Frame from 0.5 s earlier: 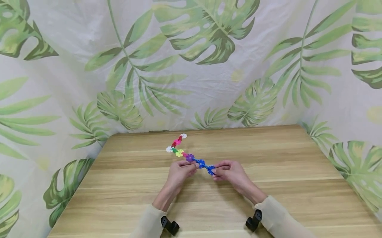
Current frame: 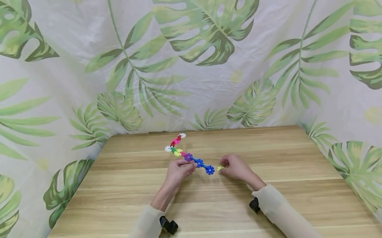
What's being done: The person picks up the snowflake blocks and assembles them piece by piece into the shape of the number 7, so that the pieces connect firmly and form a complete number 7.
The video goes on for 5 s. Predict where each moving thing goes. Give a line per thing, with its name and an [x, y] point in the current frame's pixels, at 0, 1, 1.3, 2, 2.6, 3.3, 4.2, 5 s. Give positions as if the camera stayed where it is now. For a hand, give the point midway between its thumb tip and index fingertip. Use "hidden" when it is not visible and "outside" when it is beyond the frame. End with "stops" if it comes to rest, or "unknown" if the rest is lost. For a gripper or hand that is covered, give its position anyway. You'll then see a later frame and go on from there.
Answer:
yellow snowflake block: [221, 169] [222, 169] [222, 170] [217, 172] [218, 171] [217, 171] [218, 174] [217, 178]
right hand: [213, 168] [215, 171] [215, 171] [211, 173] [211, 173] [210, 175] [211, 176] [209, 163]

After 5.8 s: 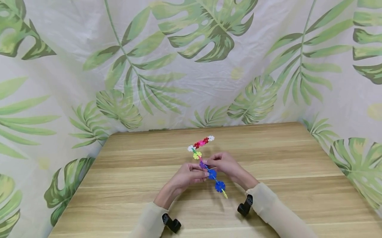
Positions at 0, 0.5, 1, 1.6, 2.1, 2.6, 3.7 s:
multicolored snowflake block chain: [204, 164] [211, 164] [213, 164] [213, 165] [215, 160] [214, 162] [216, 168]
left hand: [201, 173] [203, 171] [191, 145] [201, 130] [189, 134] [184, 140] [185, 148]
right hand: [198, 163] [204, 162] [206, 164] [205, 166] [209, 157] [209, 160] [212, 164]

